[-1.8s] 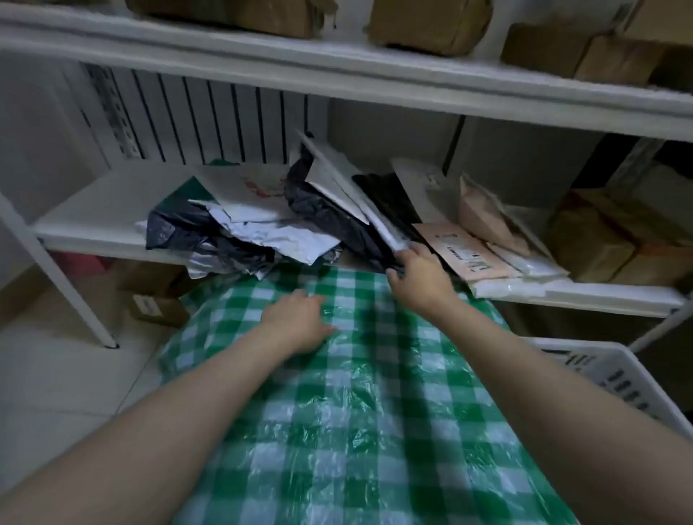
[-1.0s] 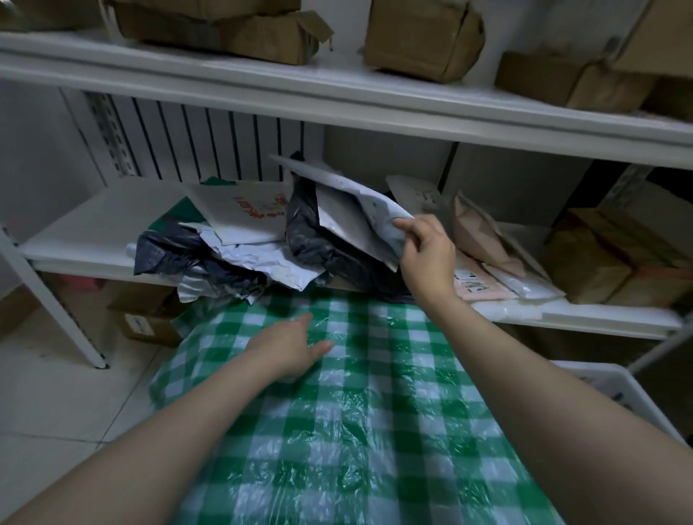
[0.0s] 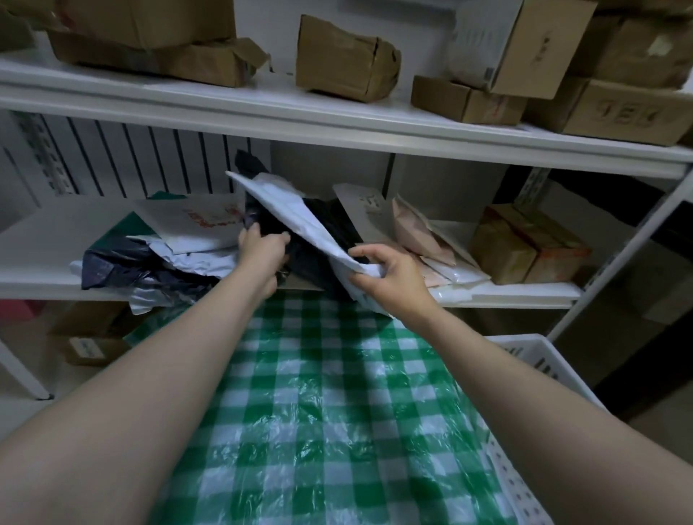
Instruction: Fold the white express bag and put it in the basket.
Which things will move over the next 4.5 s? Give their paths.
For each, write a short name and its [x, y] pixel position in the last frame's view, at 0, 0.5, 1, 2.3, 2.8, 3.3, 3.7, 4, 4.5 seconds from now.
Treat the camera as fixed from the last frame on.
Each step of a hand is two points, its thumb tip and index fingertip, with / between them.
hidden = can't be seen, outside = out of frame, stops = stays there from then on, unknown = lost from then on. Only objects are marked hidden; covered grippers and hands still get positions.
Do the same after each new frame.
large white KK TREE bag: [309, 231] [340, 250] [335, 265] [342, 294] [340, 293] [337, 292] [339, 301] [348, 321] [359, 356]
large black plastic mailer: [295, 251] [280, 250] [273, 237] [284, 223] [280, 240] [269, 240] [256, 232] stops
left hand: [286, 231]/[262, 221] [269, 232]/[254, 247] [271, 240]/[226, 230] [265, 210]/[271, 198] [270, 210]/[279, 202] [264, 221]/[255, 197] [322, 214]/[317, 226] [317, 242]/[323, 236] [322, 255]/[293, 270]
right hand: [349, 271]/[350, 253] [376, 238]/[374, 255] [352, 275]/[366, 258] [300, 195]/[296, 185] [307, 201]/[303, 188] [306, 224]/[304, 189] [303, 237]/[329, 191] [316, 241]/[304, 233] [324, 256]/[307, 260]

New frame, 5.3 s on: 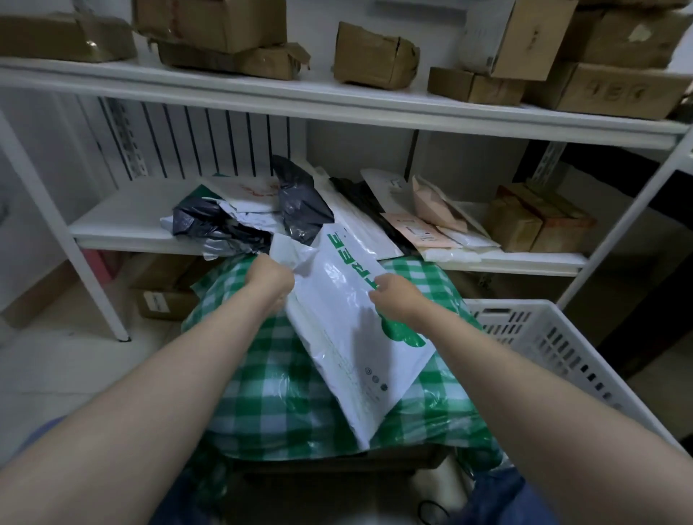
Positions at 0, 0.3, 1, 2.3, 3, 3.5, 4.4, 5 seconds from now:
large white KK TREE bag: [352, 325] [317, 410] [334, 373] [336, 346] [347, 412] [353, 396] [344, 344] [358, 337]
left hand: [279, 274]/[277, 269] [301, 278]/[287, 294] [321, 257]/[320, 255] [277, 232]/[276, 228] [310, 306]/[306, 285] [302, 310]/[292, 292] [313, 320]/[306, 298] [338, 355]/[323, 324]
right hand: [374, 291]/[370, 296] [388, 319]/[407, 305] [348, 263]/[356, 239] [393, 245]/[394, 249] [328, 304]/[339, 287] [408, 312]/[434, 288] [354, 323]/[366, 303] [397, 351]/[407, 328]

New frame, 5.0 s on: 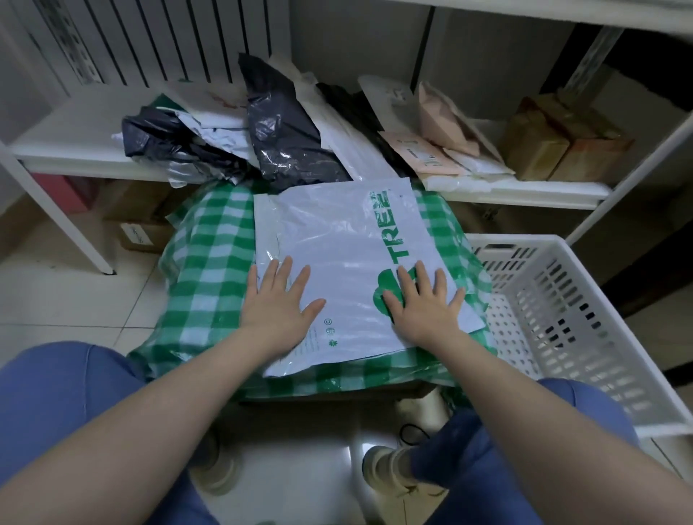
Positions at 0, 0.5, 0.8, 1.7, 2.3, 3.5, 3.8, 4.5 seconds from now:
large white KK TREE bag: [349, 273] [346, 294] [349, 301] stops
small white bubble mailer: [349, 143] [349, 143] [349, 143] [354, 88] [353, 200] [343, 254] stops
large black plastic mailer: [284, 130] [284, 130] [290, 127] [305, 126] [299, 126] stops
left hand: [321, 296]/[305, 261] [302, 175]/[281, 139] [284, 174]/[291, 143] [304, 72]/[252, 66] [301, 195]/[261, 166] [315, 243]/[306, 239] [305, 243]/[303, 217] [317, 257]/[300, 210]
right hand: [387, 291]/[400, 266] [363, 183]/[366, 174] [358, 172]/[355, 171] [416, 109]/[403, 101] [429, 200]/[419, 205] [331, 247]/[344, 230] [315, 244]/[326, 222] [371, 265]/[394, 235]

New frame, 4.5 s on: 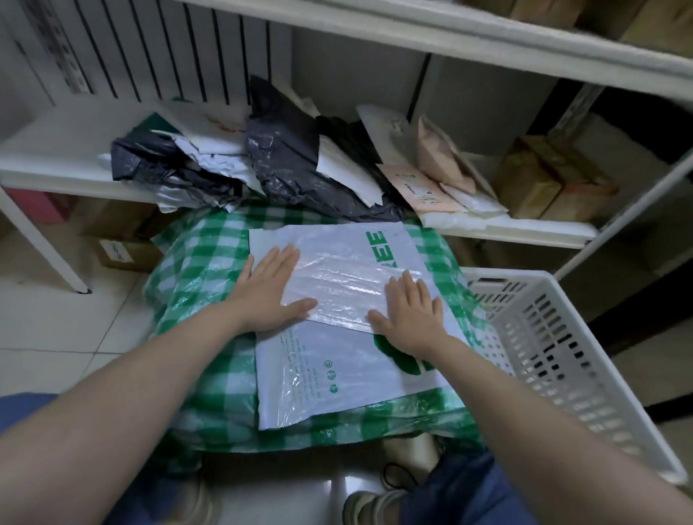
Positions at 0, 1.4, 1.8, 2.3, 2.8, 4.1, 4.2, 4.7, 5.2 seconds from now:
small white bubble mailer: [344, 292] [345, 303] [340, 301] [344, 319] stops
flat pink mailer: [420, 188] [420, 188] [420, 188] [420, 188] [412, 182] [360, 280] [353, 296] [344, 298] [352, 299]
left hand: [315, 301]/[298, 248] [292, 267]/[290, 233] [318, 291]/[314, 263] [336, 238]/[327, 204] [331, 194]/[324, 163] [312, 276]/[306, 242] [313, 293]/[305, 259] [326, 305]/[324, 274] [321, 301]/[287, 261]
right hand: [370, 309]/[393, 276] [359, 309]/[378, 282] [345, 300]/[357, 272] [382, 244]/[396, 230] [401, 206]/[425, 189] [411, 287]/[410, 275] [393, 299]/[396, 280] [347, 302]/[359, 274] [383, 301]/[419, 276]

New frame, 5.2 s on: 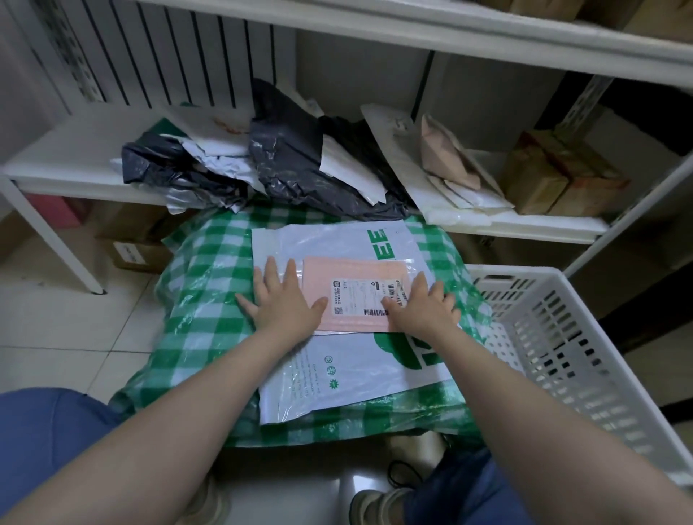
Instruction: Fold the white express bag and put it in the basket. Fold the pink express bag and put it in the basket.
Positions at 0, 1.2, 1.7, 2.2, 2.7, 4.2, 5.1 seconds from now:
large white KK TREE bag: [349, 352] [455, 335] [510, 359] [547, 384] [517, 383] [509, 348] [509, 348]
small white bubble mailer: [414, 271] [648, 250] [635, 267] [542, 312] [514, 319] hidden hidden
flat pink mailer: [355, 296] [512, 284] [578, 327] [520, 358] [491, 359] hidden hidden
wide white bubble mailer: [472, 165] [472, 165] [472, 165] hidden hidden [451, 174] [398, 241]
left hand: [324, 297]/[290, 257] [451, 247]/[442, 207] [553, 294]/[559, 247] [484, 315]/[489, 299] [487, 333]/[484, 313] [391, 177]/[382, 186] [294, 224]/[337, 228]
right hand: [385, 297]/[422, 271] [529, 318]/[536, 316] [572, 367]/[573, 369] [510, 395]/[517, 392] [495, 382]/[490, 387] [428, 231]/[426, 194] [436, 257]/[443, 245]

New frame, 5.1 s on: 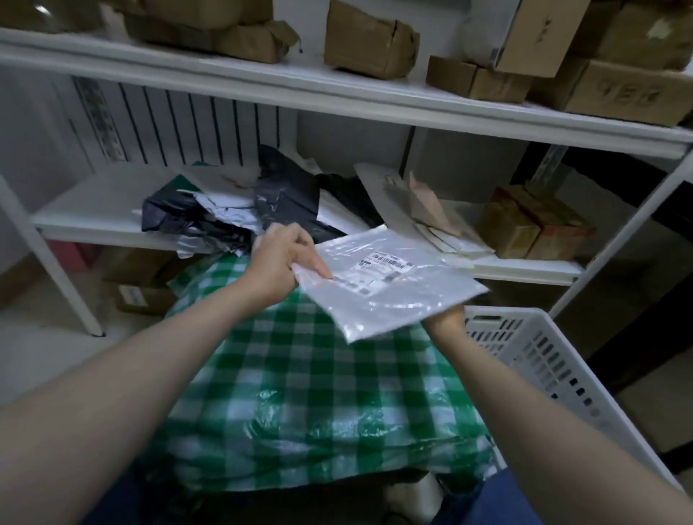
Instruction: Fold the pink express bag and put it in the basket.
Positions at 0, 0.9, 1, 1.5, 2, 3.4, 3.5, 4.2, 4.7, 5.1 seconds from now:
wide white bubble mailer: [384, 281] [311, 321] [312, 324] [329, 329] [326, 331] [333, 337] stops
crumpled pink express bag: [430, 207] [430, 207] [430, 207] [430, 207] [430, 207] [415, 206] [411, 207] [365, 251] [350, 241] [357, 244]
left hand: [292, 266]/[329, 269] [302, 338]/[288, 310] [304, 338]/[288, 309] [305, 314]/[297, 284] [314, 316]/[308, 296] [371, 296]/[362, 276] [370, 298]/[360, 275] [337, 201]/[336, 222] [320, 243]/[320, 244] [330, 263]/[322, 254]
right hand: [420, 296]/[426, 285] [308, 339]/[319, 311] [326, 330]/[342, 303] [369, 315]/[381, 306] [340, 307]/[353, 289] [410, 231]/[426, 229] [410, 233]/[423, 229] [427, 240]/[421, 240] [398, 275]/[392, 292] [416, 264]/[398, 280]

